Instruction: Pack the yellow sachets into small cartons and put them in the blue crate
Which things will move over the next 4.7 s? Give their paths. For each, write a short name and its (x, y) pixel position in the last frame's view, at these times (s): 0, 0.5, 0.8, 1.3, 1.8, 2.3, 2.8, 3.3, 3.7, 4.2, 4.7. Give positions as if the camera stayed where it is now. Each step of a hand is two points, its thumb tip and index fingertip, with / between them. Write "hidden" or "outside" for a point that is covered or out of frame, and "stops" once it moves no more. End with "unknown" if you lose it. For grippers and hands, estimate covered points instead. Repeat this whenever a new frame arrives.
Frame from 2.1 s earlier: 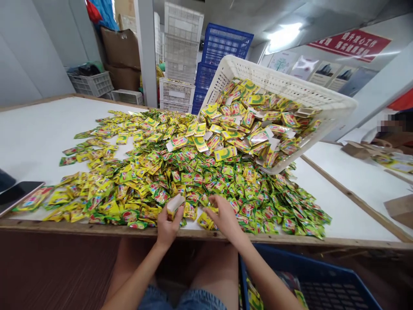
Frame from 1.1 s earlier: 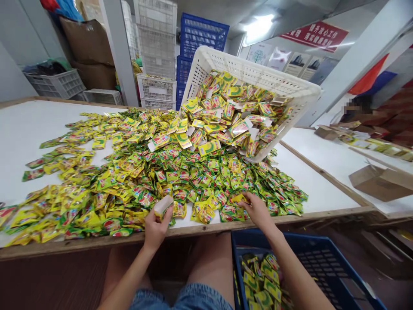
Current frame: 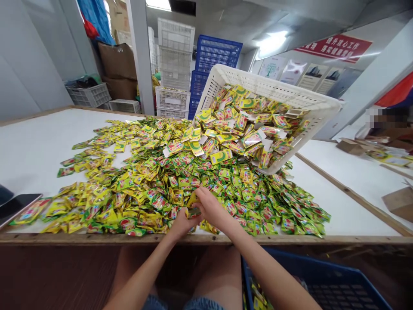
bunch of yellow sachets: (193, 200) (194, 209) (194, 208) hidden hidden hidden hidden hidden hidden hidden hidden
small yellow carton: hidden hidden hidden hidden hidden hidden hidden hidden hidden (219, 157) (183, 216)
left hand: (204, 218)/(200, 218) (203, 218)/(199, 215) (205, 219)/(202, 216) (201, 215)/(198, 205) (191, 216)/(190, 211) (190, 216)/(193, 214) (191, 210)/(192, 210) (188, 217)/(187, 205) (187, 215)/(188, 209) (187, 217)/(187, 212) (182, 212)/(184, 208)
right hand: (197, 203)/(193, 201) (198, 207)/(195, 206) (197, 208)/(197, 206) (199, 216)/(196, 217) (201, 215)/(198, 212) (198, 216)/(194, 214) (197, 209)/(196, 211) (208, 217)/(205, 213) (271, 213)/(270, 210) (223, 163)/(216, 158) (196, 233)/(188, 219)

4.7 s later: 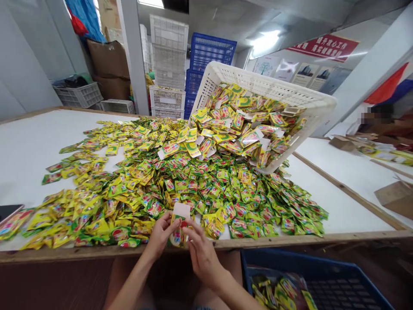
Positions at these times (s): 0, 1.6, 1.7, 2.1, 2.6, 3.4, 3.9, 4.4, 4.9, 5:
small yellow carton: (180, 224) (184, 220) (188, 221) (190, 220) (191, 219) (189, 219) (198, 223) (200, 229) stops
bunch of yellow sachets: hidden (220, 218) (216, 214) (193, 204) (193, 209) hidden hidden hidden hidden hidden
left hand: (179, 220)/(181, 214) (192, 222)/(192, 216) (197, 222)/(197, 219) (202, 225)/(200, 221) (200, 226)/(198, 223) (198, 224)/(195, 209) (196, 223)/(192, 211) (194, 224)/(198, 213) (197, 222)/(199, 219) (197, 222)/(200, 220)
right hand: (194, 242)/(185, 228) (220, 222)/(218, 214) (217, 216)/(215, 206) (195, 207)/(194, 202) (196, 209)/(192, 207) (189, 219)/(188, 222) (205, 218)/(206, 215) (209, 221)/(204, 215) (206, 222)/(204, 221) (206, 221)/(204, 220)

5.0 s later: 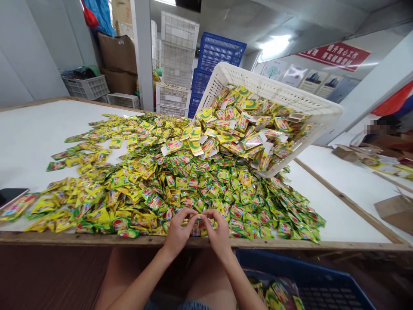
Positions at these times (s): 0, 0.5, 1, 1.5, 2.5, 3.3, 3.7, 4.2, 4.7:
small yellow carton: hidden hidden hidden (239, 150) (172, 212) (175, 211) (174, 211) (176, 211) (180, 213)
bunch of yellow sachets: hidden hidden hidden hidden (212, 220) (192, 202) (195, 200) (208, 212) (198, 211)
left hand: (197, 218)/(199, 216) (194, 228)/(198, 219) (190, 218)/(193, 216) (188, 218)/(191, 217) (185, 217)/(183, 207) (186, 216)/(186, 210) stops
right hand: (205, 217)/(203, 217) (211, 227)/(207, 223) (313, 217)/(313, 205) (236, 162)/(236, 153) (213, 226)/(213, 220) (188, 203)/(191, 199) (192, 200)/(195, 202) (203, 214)/(205, 210) (196, 214)/(196, 208)

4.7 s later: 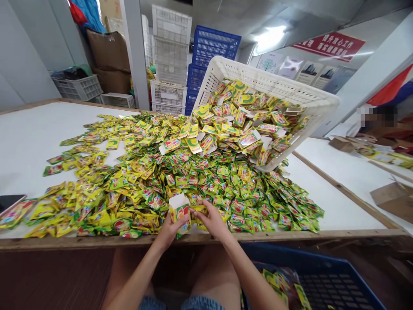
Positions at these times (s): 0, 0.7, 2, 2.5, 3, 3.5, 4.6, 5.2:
small yellow carton: (181, 212) (189, 212) (188, 218) (188, 218) (190, 218) (188, 219) (192, 216) (195, 217)
bunch of yellow sachets: (199, 208) (206, 193) (188, 202) (187, 207) (190, 209) hidden hidden hidden
left hand: (188, 215)/(189, 207) (197, 218)/(196, 217) (199, 225)/(195, 225) (197, 222)/(195, 213) (199, 224)/(195, 214) (200, 226)/(200, 212) (200, 222)/(197, 209) (194, 218)/(194, 214)
right hand: (197, 212)/(197, 205) (206, 198)/(204, 195) (185, 203)/(189, 197) (192, 207)/(190, 204) (192, 210)/(195, 207) (187, 217)/(188, 221) (194, 218)/(193, 218) (201, 216)/(198, 214)

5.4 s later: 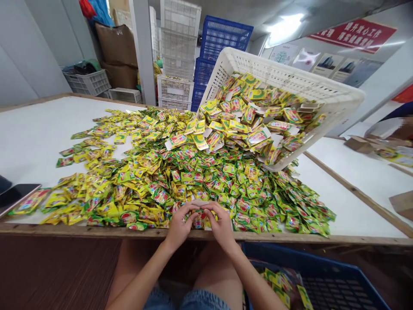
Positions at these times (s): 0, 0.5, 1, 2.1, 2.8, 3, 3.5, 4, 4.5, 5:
small yellow carton: (201, 215) (201, 217) (202, 217) (202, 215) (269, 237) hidden hidden hidden hidden hidden
small yellow carton: hidden hidden hidden hidden hidden hidden (212, 140) (200, 223) (187, 209) (185, 208)
bunch of yellow sachets: hidden hidden hidden hidden hidden hidden hidden hidden (225, 214) (232, 192)
left hand: (197, 213)/(199, 209) (199, 215)/(202, 211) (201, 208)/(202, 208) (198, 214)/(202, 211) (199, 218)/(194, 198) (199, 217)/(198, 201) (193, 213)/(193, 202) (198, 221)/(200, 208) (192, 214)/(189, 204) (192, 214)/(190, 204)
right hand: (207, 209)/(204, 207) (206, 213)/(203, 211) (207, 208)/(203, 209) (210, 214)/(205, 212) (271, 235)/(266, 227) (283, 230)/(277, 220) (207, 156)/(201, 149) (202, 222)/(194, 221) (227, 215)/(232, 204) (230, 191)/(230, 190)

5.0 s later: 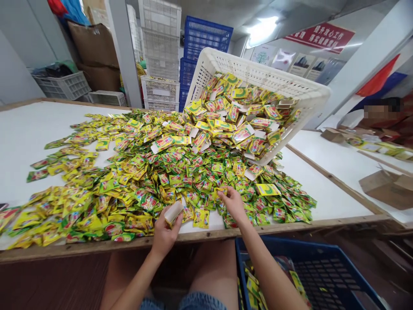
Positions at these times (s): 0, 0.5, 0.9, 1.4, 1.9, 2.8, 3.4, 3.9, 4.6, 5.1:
small yellow carton: (174, 213) (176, 213) (177, 214) (178, 214) (174, 215) (187, 214) (184, 215) (183, 214) (183, 213) (189, 214)
bunch of yellow sachets: (220, 191) (211, 186) (215, 186) (212, 187) (213, 196) (198, 195) (184, 202) (184, 201) hidden hidden
left hand: (181, 217)/(179, 208) (183, 218)/(181, 207) (183, 218)/(181, 207) (184, 218)/(183, 209) (181, 217)/(183, 208) (194, 216)/(193, 205) (193, 216)/(191, 200) (192, 214)/(191, 201) (190, 212)/(188, 202) (187, 213)/(187, 207)
right hand: (218, 190)/(218, 189) (210, 186)/(213, 182) (212, 183)/(214, 187) (209, 184)/(213, 187) (205, 195)/(207, 196) (199, 198)/(198, 194) (189, 206)/(184, 201) (186, 203)/(184, 198) (187, 209)/(187, 203) (197, 209)/(194, 206)

